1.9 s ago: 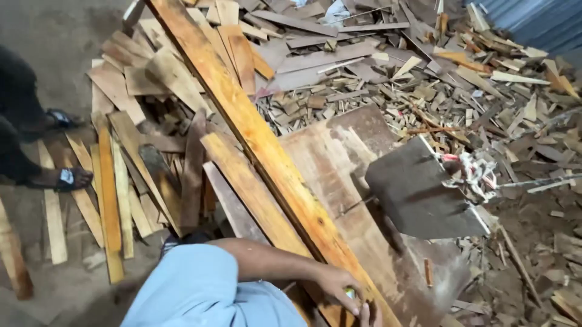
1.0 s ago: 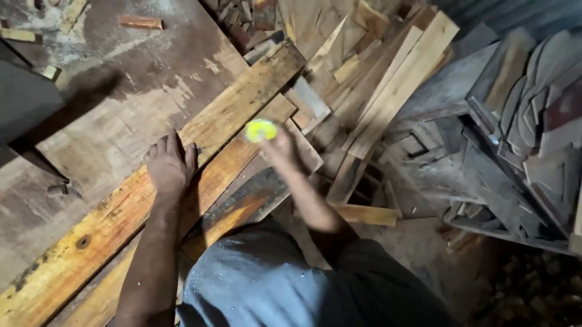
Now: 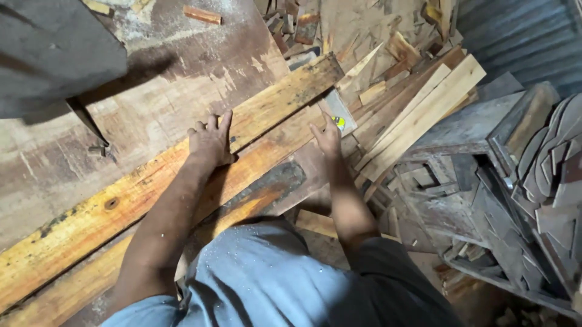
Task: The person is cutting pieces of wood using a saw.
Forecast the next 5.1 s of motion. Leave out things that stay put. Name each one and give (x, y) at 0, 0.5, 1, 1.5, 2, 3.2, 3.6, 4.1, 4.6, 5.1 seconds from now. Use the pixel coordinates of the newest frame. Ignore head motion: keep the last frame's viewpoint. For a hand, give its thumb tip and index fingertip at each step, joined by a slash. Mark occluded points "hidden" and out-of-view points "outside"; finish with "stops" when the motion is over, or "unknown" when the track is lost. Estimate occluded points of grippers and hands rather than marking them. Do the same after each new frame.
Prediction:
long thick orange plank with a knot: (136, 189) (133, 184) (115, 183) outside outside (60, 206) (39, 218) (7, 267) (59, 222) (50, 223)
left hand: (238, 162)/(230, 109) (234, 158)/(225, 106) (236, 156)/(226, 106) (221, 166)/(212, 118) (230, 175)/(220, 127) (149, 198)/(130, 148) outside outside outside outside
right hand: (309, 124)/(323, 110) (314, 134)/(327, 119) (285, 128)/(290, 89) (270, 133)/(246, 95) (275, 135)/(258, 96) (186, 175)/(157, 123) (180, 179)/(142, 134) (187, 187)/(155, 143) (166, 184)/(137, 138) (174, 187)/(141, 137)

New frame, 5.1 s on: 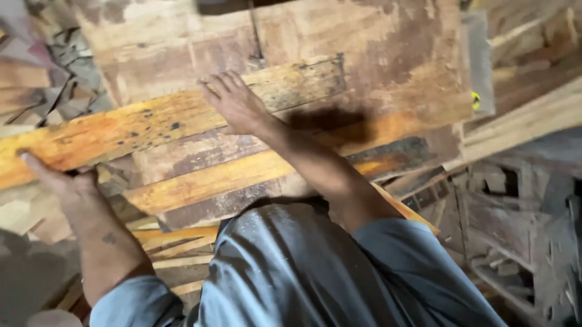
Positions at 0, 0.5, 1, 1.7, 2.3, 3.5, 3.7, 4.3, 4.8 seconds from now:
long thick orange plank with a knot: (118, 132) (123, 124) (137, 113) (139, 105) (140, 96) (97, 113) (106, 113) (105, 99) (114, 89)
left hand: (18, 158)/(40, 137) (14, 146)/(45, 126) (20, 148)/(45, 125) (22, 136)/(52, 115) (39, 125)/(57, 112) (23, 129)/(48, 108) (30, 129)/(55, 107) (12, 119)/(41, 104) (5, 113)/(33, 95)
right hand: (220, 135)/(201, 80) (219, 133)/(203, 73) (221, 122)/(201, 66) (223, 116)/(197, 59) (221, 111)/(194, 49) (228, 115)/(208, 57) (230, 115)/(211, 55) (228, 108)/(209, 46) (224, 99)/(202, 33)

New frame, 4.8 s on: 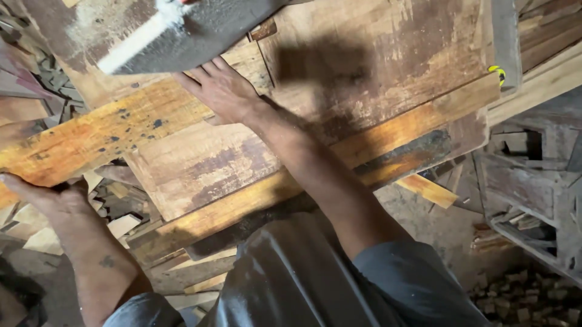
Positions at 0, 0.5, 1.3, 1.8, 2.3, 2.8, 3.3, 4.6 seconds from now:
long thick orange plank with a knot: (100, 136) (116, 131) (104, 124) (101, 163) (29, 233) (29, 235) (53, 203) (225, 134)
left hand: outside/(23, 151) (20, 169)/(43, 145) (17, 176)/(39, 153) (33, 194)/(46, 166) (51, 227)/(56, 203) (0, 249)/(17, 226) (35, 206)/(45, 198) (212, 147)/(221, 149)
right hand: (214, 126)/(178, 65) (213, 126)/(176, 68) (210, 115)/(162, 57) (224, 138)/(190, 90) (221, 168)/(187, 130) (225, 167)/(194, 124) (260, 146)/(237, 98) unknown

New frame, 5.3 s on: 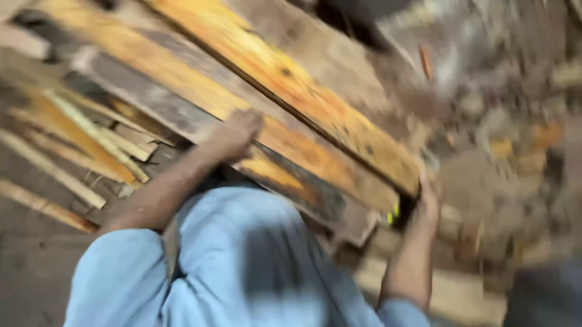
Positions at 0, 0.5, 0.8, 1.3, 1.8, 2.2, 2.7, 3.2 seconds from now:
long thick orange plank with a knot: (277, 77) (210, 67) stops
shorter thin orange plank: (236, 114) (278, 122) (284, 116) (315, 100) (268, 80) (269, 85) stops
left hand: (254, 160)/(264, 126) (256, 139)/(277, 106) (268, 133)/(284, 102) (286, 116)/(307, 80) (280, 111)/(299, 78) (278, 113)/(301, 78) (276, 115)/(298, 79) (269, 110)/(290, 69)
right hand: (425, 175)/(426, 171) (413, 207)/(422, 212) (393, 219)/(403, 224) (413, 201)/(421, 208) (419, 183)/(424, 189) (419, 185)/(422, 192) (419, 184)/(417, 186) (422, 180)/(422, 180)

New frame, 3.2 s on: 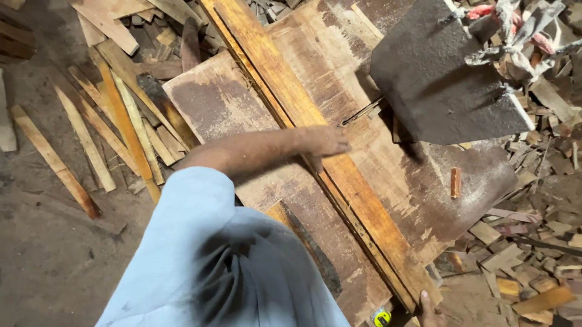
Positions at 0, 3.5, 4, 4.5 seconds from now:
long thick orange plank with a knot: (268, 102) (268, 102) (268, 102) (236, 29)
shorter thin orange plank: (327, 150) (330, 139) (337, 137) (349, 142)
left hand: (316, 170)/(351, 144) (278, 112)/(303, 87) (292, 117)/(315, 90) (312, 150)/(345, 112)

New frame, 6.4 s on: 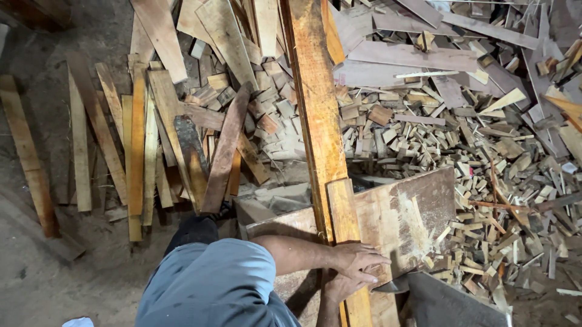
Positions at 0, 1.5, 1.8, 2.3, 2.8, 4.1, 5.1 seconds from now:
long thick orange plank with a knot: (323, 145) (323, 131) (322, 128) (340, 183) (341, 243) (362, 239) (397, 271)
shorter thin orange plank: (353, 272) (355, 268) (359, 268) (355, 309) outside outside outside
left hand: (371, 283)/(375, 260) (312, 77)/(303, 79) (307, 75)/(303, 75) (328, 154)/(319, 148) (339, 142)/(335, 144) (195, 104)/(195, 116) (229, 52)/(224, 59)
right hand: (314, 312)/(350, 308) (321, 244)/(363, 238) (324, 243)/(366, 237) (330, 298)/(371, 298) outside outside outside

